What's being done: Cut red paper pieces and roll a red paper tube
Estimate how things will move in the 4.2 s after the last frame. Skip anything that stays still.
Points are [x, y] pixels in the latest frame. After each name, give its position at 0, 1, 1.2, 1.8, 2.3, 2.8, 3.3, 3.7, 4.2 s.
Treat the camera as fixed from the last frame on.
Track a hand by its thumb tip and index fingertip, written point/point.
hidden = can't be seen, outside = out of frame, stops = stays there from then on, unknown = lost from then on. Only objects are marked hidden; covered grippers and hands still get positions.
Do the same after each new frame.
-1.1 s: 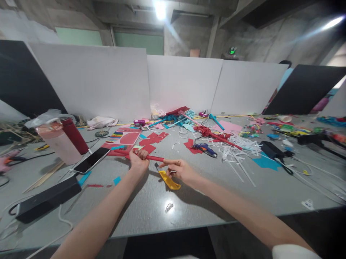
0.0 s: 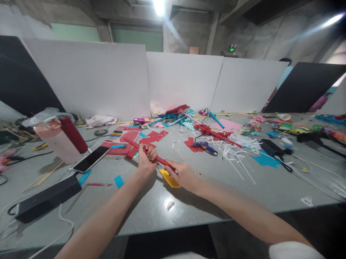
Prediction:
red paper tube: [149, 153] [157, 146] [158, 144] [163, 147] [162, 148] stops
purple-blue glue gun: [206, 147] [206, 147] [206, 147] [206, 147] [204, 145] [204, 142] [207, 138] [215, 137] hidden
right hand: [166, 168]/[161, 163] [171, 165]/[168, 155] [172, 164]/[168, 153] [180, 153]/[177, 150] [204, 145]/[209, 149] [202, 145]/[206, 147] [205, 141]/[207, 141] [213, 140]/[218, 141] unknown

